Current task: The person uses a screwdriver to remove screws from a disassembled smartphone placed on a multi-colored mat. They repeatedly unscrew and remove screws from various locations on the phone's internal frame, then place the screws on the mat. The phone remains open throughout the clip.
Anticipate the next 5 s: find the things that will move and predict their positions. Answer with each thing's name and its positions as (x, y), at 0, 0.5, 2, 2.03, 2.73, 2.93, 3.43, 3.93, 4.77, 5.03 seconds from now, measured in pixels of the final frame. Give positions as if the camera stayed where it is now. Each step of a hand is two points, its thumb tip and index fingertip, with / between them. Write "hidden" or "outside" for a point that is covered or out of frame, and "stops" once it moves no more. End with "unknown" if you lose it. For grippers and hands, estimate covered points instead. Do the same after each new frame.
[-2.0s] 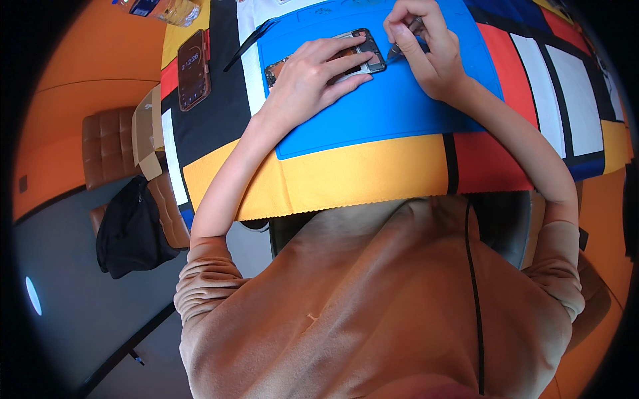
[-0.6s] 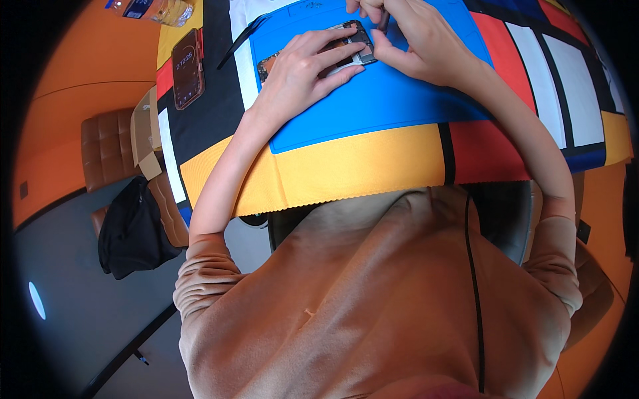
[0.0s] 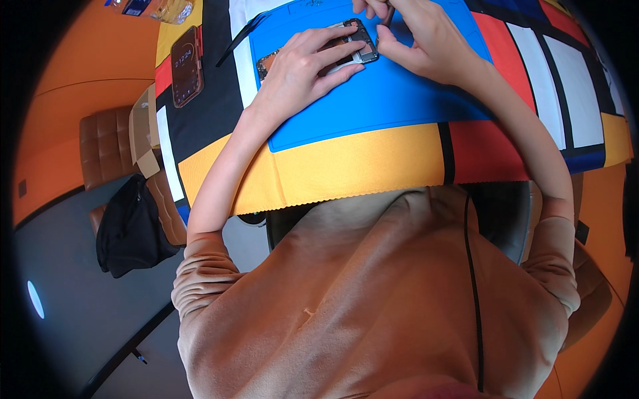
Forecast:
right hand: (372, 28)/(371, 14) (373, 26)/(368, 9) (382, 23)/(380, 1) (382, 24)/(378, 2) (376, 18)/(374, 8) (371, 16)/(369, 5) (373, 19)/(366, 8) (376, 26)/(372, 12) (372, 31)/(367, 7) (388, 21)/(379, 5)

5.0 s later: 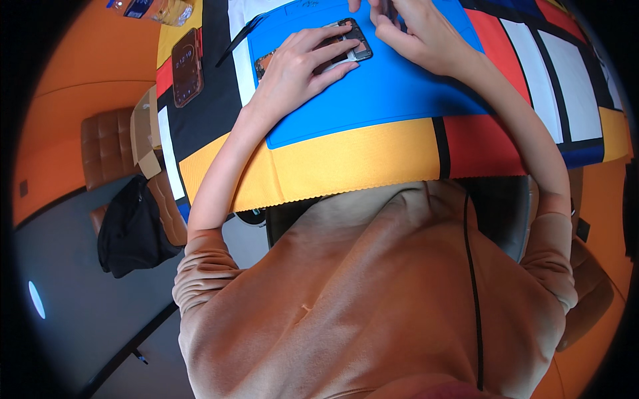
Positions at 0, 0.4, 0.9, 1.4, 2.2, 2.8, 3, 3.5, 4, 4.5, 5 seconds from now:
disassembled smartphone: (313, 50) (317, 48) (315, 40) (313, 36) (296, 27) (302, 27) (305, 26) (311, 26) (312, 28) (319, 55) (326, 55)
gray precision screwdriver: (385, 10) (398, 4) outside outside outside (376, 2) (377, 4) (386, 3) (387, 2) outside (397, 11)
left hand: (351, 68)/(356, 47) (345, 67)/(319, 19) (329, 27)/(341, 7) (330, 18)/(339, 1) (303, 0)/outside (313, 4)/outside (323, 9)/outside outside (314, 1)/outside (346, 32)/(342, 10) (374, 72)/(359, 24)
right hand: (381, 20)/(371, 4) outside outside outside (353, 2)/outside (355, 3)/outside (355, 4)/outside (360, 5)/outside (361, 5)/outside outside outside

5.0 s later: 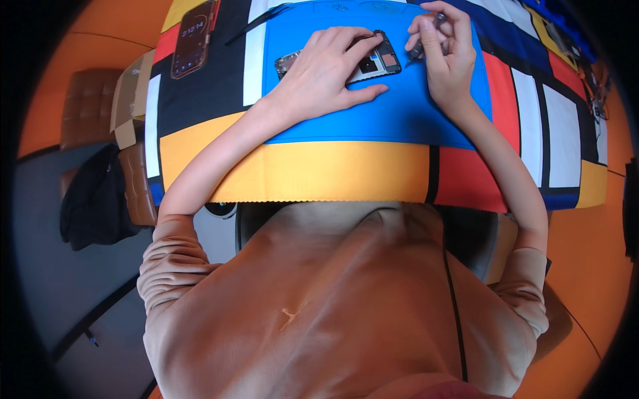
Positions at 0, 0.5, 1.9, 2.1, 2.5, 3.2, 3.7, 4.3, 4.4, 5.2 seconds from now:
gray precision screwdriver: (425, 39) (436, 42) (437, 43) (436, 43) (435, 47) (436, 46) (443, 41) (424, 38) (424, 38) (417, 42)
left hand: (383, 89)/(383, 40) (364, 85)/(393, 72) (366, 94)/(391, 71) (369, 94)/(394, 70) (367, 93)/(393, 69) (364, 93)/(394, 67) (367, 81)/(395, 67) (365, 80)/(395, 66) (363, 81)/(393, 67) (365, 75)/(396, 65)
right hand: (419, 22)/(423, 6) (421, 37)/(436, 13) (423, 36)/(439, 13) (418, 40)/(437, 18) (413, 40)/(431, 31) (424, 46)/(438, 35) (437, 41)/(453, 25) (418, 41)/(434, 28) (418, 41)/(433, 26) (415, 29)/(428, 19)

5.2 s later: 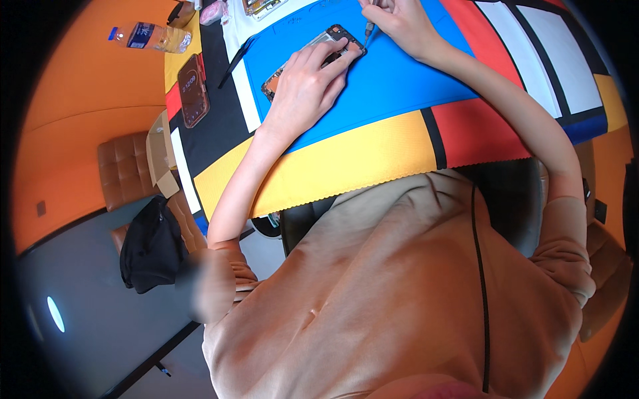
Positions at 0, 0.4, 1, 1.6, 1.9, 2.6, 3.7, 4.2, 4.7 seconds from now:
disassembled smartphone: (313, 65) (314, 75) (307, 72) (308, 76) (306, 76) (304, 75) (309, 68) stops
gray precision screwdriver: (371, 20) (378, 10) (369, 11) (365, 13) (366, 13) (370, 9) (430, 14) stops
left hand: (341, 70)/(362, 49) (346, 47)/(352, 40) (351, 53)/(338, 47) (345, 51)/(348, 45) (343, 47)/(350, 40) (342, 44)/(347, 36) outside (300, 67)/(281, 45) (284, 102)/(267, 75)
right hand: (361, 10)/outside outside (347, 36)/(352, 29) (347, 40)/(345, 31) (353, 38)/(353, 36) (355, 41)/(351, 35) outside stops

